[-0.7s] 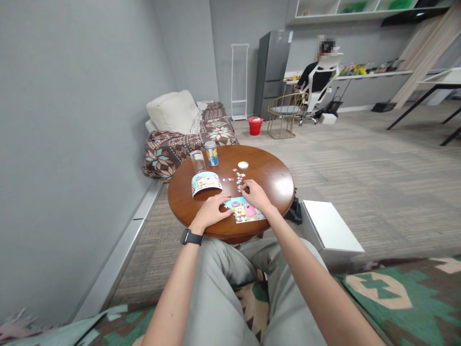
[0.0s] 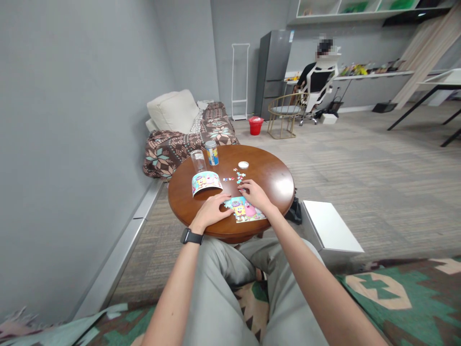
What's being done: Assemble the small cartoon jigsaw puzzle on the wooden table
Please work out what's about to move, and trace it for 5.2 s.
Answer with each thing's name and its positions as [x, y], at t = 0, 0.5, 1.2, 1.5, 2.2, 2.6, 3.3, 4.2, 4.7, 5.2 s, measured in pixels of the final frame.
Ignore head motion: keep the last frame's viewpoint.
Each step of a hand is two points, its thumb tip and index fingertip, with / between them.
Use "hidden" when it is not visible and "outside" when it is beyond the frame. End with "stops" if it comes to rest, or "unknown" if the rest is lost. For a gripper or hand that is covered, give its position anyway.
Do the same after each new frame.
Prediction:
left hand: [233, 210]/[233, 199] [233, 211]/[233, 199] [233, 211]/[234, 200] [234, 211]/[233, 199] [233, 211]/[233, 199] [233, 211]/[233, 199] [234, 211]/[234, 199] [234, 211]/[234, 200] [224, 197]/[224, 199] [218, 198]/[215, 207]

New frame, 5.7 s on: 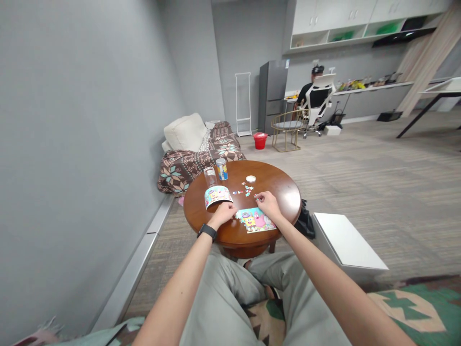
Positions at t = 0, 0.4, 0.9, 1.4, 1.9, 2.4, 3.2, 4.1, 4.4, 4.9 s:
left hand: [239, 210]/[235, 214] [238, 196]/[230, 202] [243, 198]/[234, 203] [246, 196]/[245, 201] [253, 204]/[251, 204] [239, 197]/[238, 200] stops

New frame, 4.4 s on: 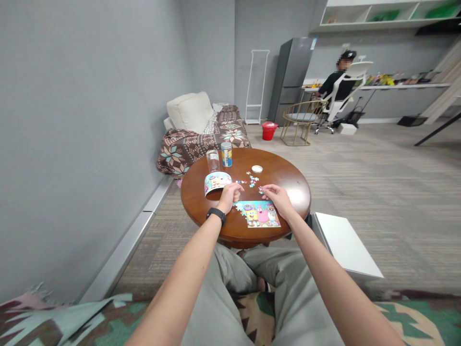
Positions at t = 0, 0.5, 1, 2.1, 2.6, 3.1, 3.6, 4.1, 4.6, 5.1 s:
left hand: [242, 187]/[240, 191] [241, 188]/[240, 191] [241, 188]/[239, 191] [241, 188]/[239, 191] [242, 188]/[240, 191] [244, 186]/[244, 191] [243, 186]/[242, 191] [243, 187]/[243, 191] [244, 186]/[242, 191] [253, 190]/[246, 193]
right hand: [261, 189]/[261, 190] [260, 190]/[264, 189] [261, 190]/[265, 186] [260, 188]/[263, 191] [266, 183]/[270, 195] [261, 191]/[265, 189] [264, 193]/[269, 189] [258, 192]/[260, 192] stops

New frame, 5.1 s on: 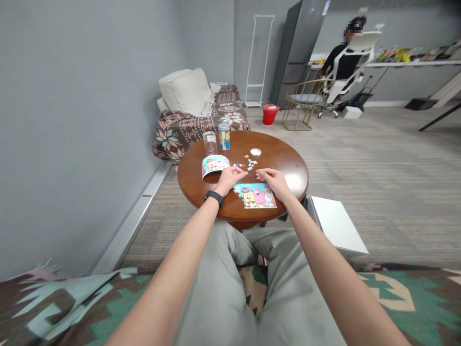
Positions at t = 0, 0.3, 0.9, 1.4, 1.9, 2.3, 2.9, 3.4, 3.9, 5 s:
left hand: [250, 172]/[243, 176] [249, 171]/[242, 176] [250, 171]/[243, 176] [248, 173]/[244, 177] [248, 172]/[244, 176] [244, 172]/[241, 176] [244, 171]/[240, 176] [240, 167]/[237, 183] [237, 171]/[237, 177] [242, 169]/[240, 176]

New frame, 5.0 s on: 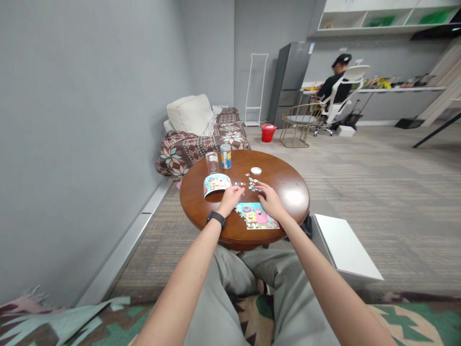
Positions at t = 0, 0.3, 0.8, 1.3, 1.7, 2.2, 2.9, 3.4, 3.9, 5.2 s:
small multicolored jigsaw piece: [253, 187] [254, 192] [259, 194] [258, 195] [257, 196] [257, 199] [256, 199] [256, 198] [254, 199] [257, 195]

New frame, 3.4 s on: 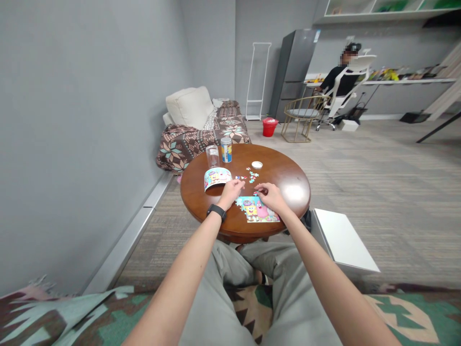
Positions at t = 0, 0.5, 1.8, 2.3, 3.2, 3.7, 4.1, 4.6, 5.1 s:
left hand: [244, 182]/[242, 189] [244, 182]/[242, 189] [244, 183]/[242, 189] [244, 183]/[242, 189] [244, 183]/[242, 189] [244, 182]/[242, 189] [244, 183]/[242, 189] [251, 189]/[251, 190] [259, 196]/[258, 197]
right hand: [260, 193]/[254, 190] [257, 193]/[253, 191] [256, 188]/[257, 189] [257, 188]/[256, 187] [259, 190]/[259, 187] [258, 186]/[260, 186] [258, 187]/[260, 186] [258, 186]/[262, 186] [258, 189]/[258, 188]

